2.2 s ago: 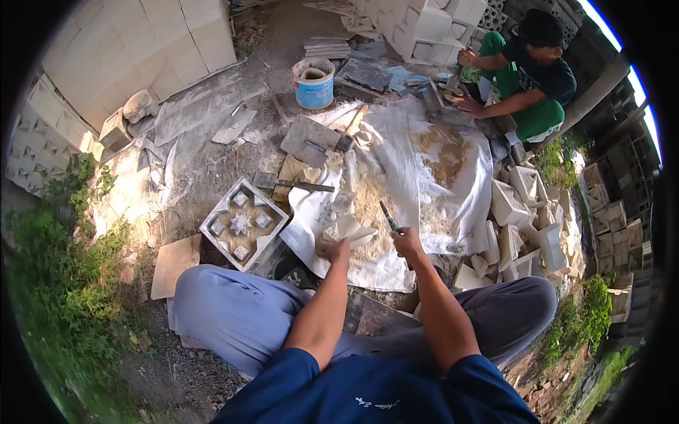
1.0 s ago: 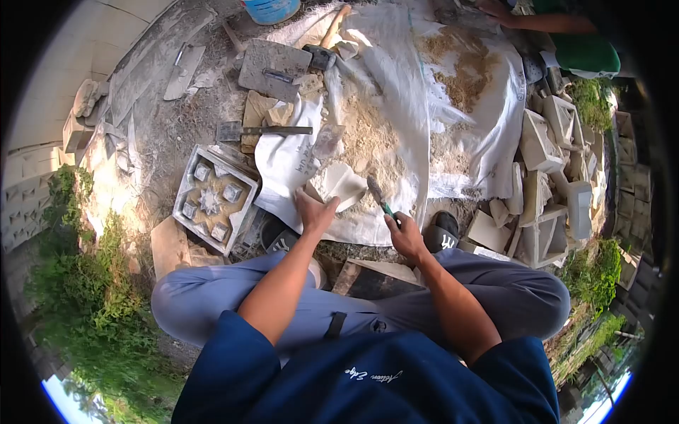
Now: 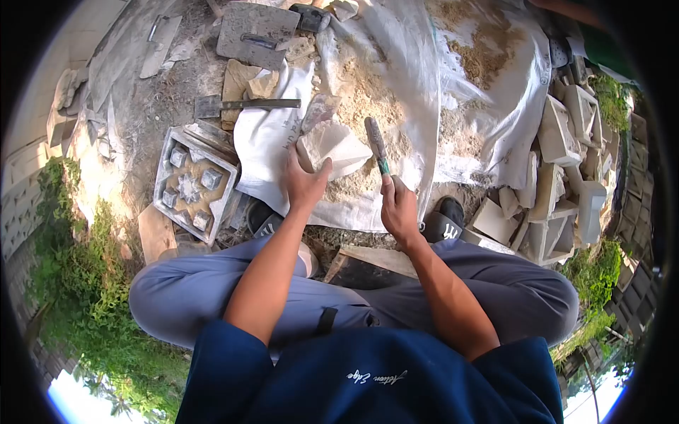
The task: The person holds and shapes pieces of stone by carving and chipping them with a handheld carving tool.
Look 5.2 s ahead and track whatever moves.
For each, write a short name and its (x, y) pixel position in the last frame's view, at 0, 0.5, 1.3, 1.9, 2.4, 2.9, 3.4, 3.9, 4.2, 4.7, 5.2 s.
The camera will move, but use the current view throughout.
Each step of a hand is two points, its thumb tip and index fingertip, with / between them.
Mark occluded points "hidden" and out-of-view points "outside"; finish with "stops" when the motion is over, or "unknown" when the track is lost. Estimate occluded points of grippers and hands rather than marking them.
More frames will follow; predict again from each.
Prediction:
green-handled carving tool: (380, 155) (378, 158) (374, 171) (370, 176) (371, 169) (374, 181) (368, 180) (372, 160) (378, 171) stops
large white stone block: (334, 149) (333, 147) (330, 147) (332, 148) (332, 154) (325, 150) (329, 155) (331, 147) (327, 146) (340, 118) (344, 79)
left hand: (329, 161)/(294, 143) (330, 159)/(294, 140) (335, 162)/(299, 141) (333, 166)/(289, 145) (331, 161)/(295, 139) (330, 163)/(292, 139) (335, 166)/(296, 140) (338, 163)/(298, 133) (323, 158)/(293, 134) (326, 124)/(306, 116) (325, 106)/(309, 100)
right hand: (386, 177)/(389, 192) (383, 184)/(386, 196) (377, 188)/(381, 200) (369, 190)/(375, 198) (372, 186)/(379, 195) (377, 194)/(377, 215) (375, 201)/(377, 215) (374, 186)/(372, 195) (380, 190)/(378, 204) stops

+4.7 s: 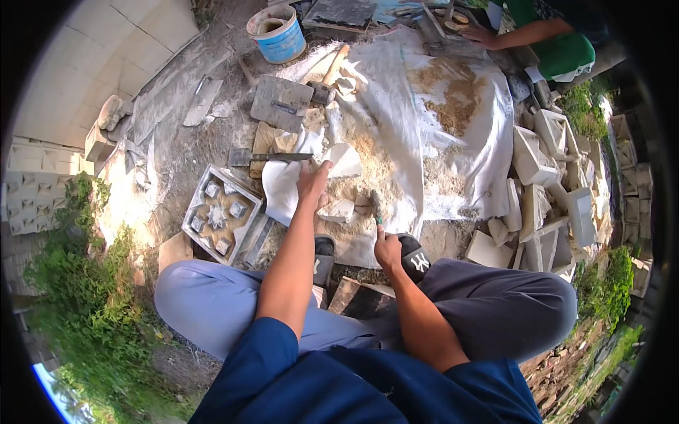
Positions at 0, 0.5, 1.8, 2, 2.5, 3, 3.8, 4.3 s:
green-handled carving tool: (377, 211) (376, 208) (367, 209) (366, 203) (369, 197) (368, 205) (372, 202) (370, 208)
large white stone block: (342, 161) (344, 135) stops
left hand: (331, 164)/(317, 163) (331, 154)/(320, 153) (323, 212)/(310, 208) (325, 210)/(313, 203) stops
right hand: (379, 225)/(379, 242) (379, 222)/(378, 239) (370, 223)/(374, 236) (369, 221)/(372, 234) (369, 215)/(369, 230) (370, 222)/(373, 233) (372, 219)/(372, 228) (371, 221)/(374, 233)

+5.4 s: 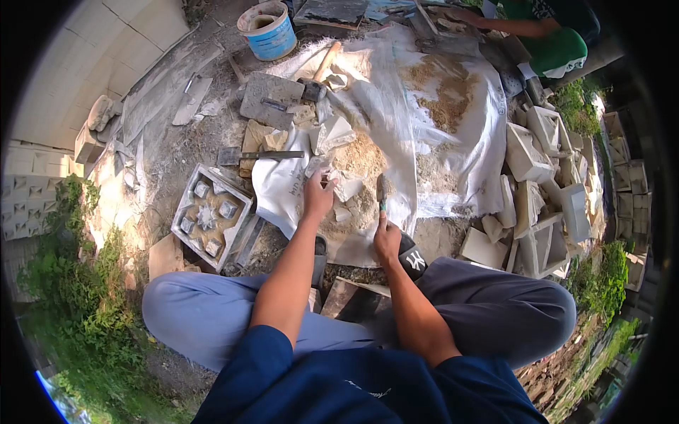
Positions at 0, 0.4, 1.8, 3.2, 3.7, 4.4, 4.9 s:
green-handled carving tool: (382, 196) (369, 202) (367, 199) (358, 198) (346, 199) stops
small white stone chunk: (347, 188) (346, 193) (332, 202) (336, 193) (331, 200) stops
left hand: (337, 179)/(327, 170) (337, 184)/(327, 180) (329, 199)/(316, 194) (335, 199)/(326, 188) (332, 204)/(328, 199) stops
right hand: (382, 212)/(380, 233) (372, 218)/(373, 234) (368, 215)/(370, 229) (362, 216)/(366, 233) (352, 214)/(360, 230) stops

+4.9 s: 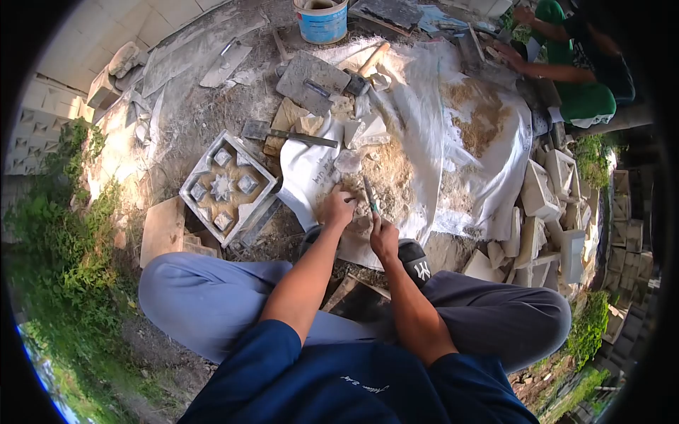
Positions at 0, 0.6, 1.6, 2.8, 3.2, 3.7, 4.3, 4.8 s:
green-handled carving tool: (371, 199) (370, 202) (395, 205) (368, 192) (340, 184) (333, 179) (321, 190) (318, 188)
wooden-handled metal trowel: (347, 163) (347, 163) (347, 163) (342, 175) (332, 194) (339, 196) (338, 185) (354, 169)
left hand: (359, 201)/(353, 196) (349, 199)/(344, 195) (346, 187)/(339, 189) (327, 202)/(324, 202) (328, 206)/(333, 211) (325, 198)/(319, 205) (315, 207)/(310, 216) (312, 208)/(309, 215)
right hand: (375, 215)/(376, 227) (374, 218)/(375, 230) (395, 215)/(386, 233) (371, 214)/(369, 226) (343, 199)/(340, 199) (344, 199)/(343, 203) (327, 204)/(342, 204) (343, 197)/(354, 198)

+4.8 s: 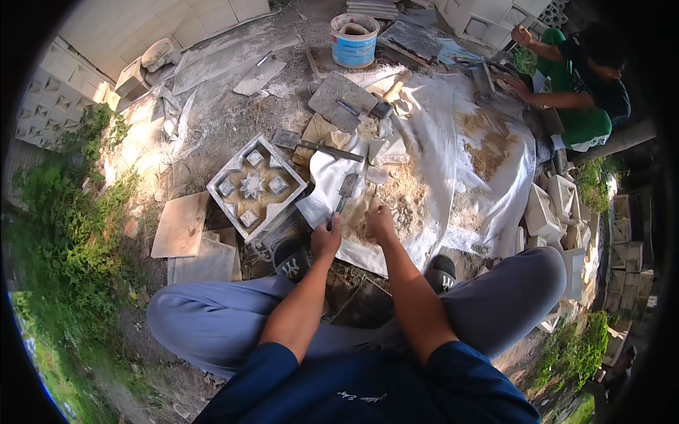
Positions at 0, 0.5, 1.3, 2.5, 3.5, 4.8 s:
green-handled carving tool: (344, 196) (359, 205) (344, 214) (342, 207) (339, 208) (339, 200)
wooden-handled metal trowel: (375, 184) (439, 212) (405, 224) (396, 205) (385, 178) (405, 199)
left hand: (337, 213)/(332, 222) (353, 221)/(347, 236) (340, 230)/(332, 240) (337, 224)/(329, 234) (334, 224)/(327, 234) (333, 220)/(330, 230)
right hand: (364, 208)/(374, 210) (427, 233)/(433, 234) (393, 244)/(393, 243) (393, 226)/(393, 226) (391, 206)/(399, 197) (401, 234)/(408, 221)

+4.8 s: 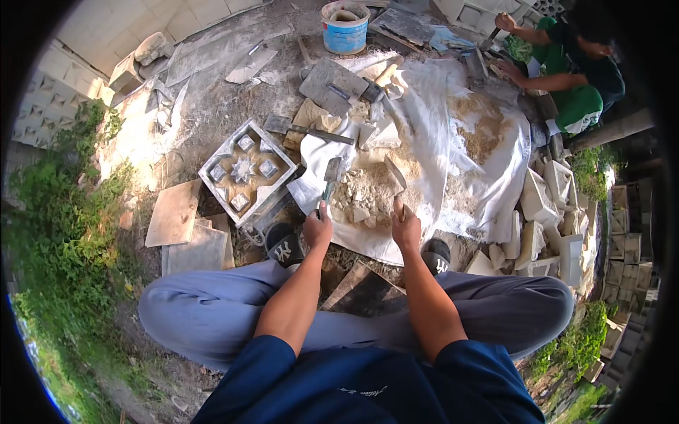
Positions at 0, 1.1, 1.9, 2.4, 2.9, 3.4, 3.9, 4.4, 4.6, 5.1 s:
green-handled carving tool: (330, 181) (432, 203) (432, 194) (374, 115) (400, 152) (434, 189) (445, 187) (420, 201) (411, 210) (410, 194)
large white stone block: (380, 135) (380, 135) (380, 135) (369, 135) (385, 158) (411, 185) (407, 184) (401, 187) (394, 193) (395, 197)
wooden-handled metal trowel: (397, 180) (401, 186) (385, 166) (329, 181) (328, 184) (330, 185) stops
left hand: (323, 202)/(321, 212) (389, 197)/(385, 208) (381, 207)/(364, 193) (333, 216)/(317, 217) (332, 218)/(317, 217) (337, 222)/(323, 219) (338, 221)/(323, 220) (332, 218)/(323, 221) (332, 219)/(321, 219) (335, 218)/(321, 215)
right hand: (393, 215)/(401, 202) (450, 198)/(443, 198) (435, 166)/(438, 174) (366, 124)/(380, 127) (389, 161)/(401, 159) (430, 188)/(437, 200) (424, 190)/(430, 170) (413, 184)/(425, 180) (402, 187)/(418, 185) (404, 171)/(403, 177)

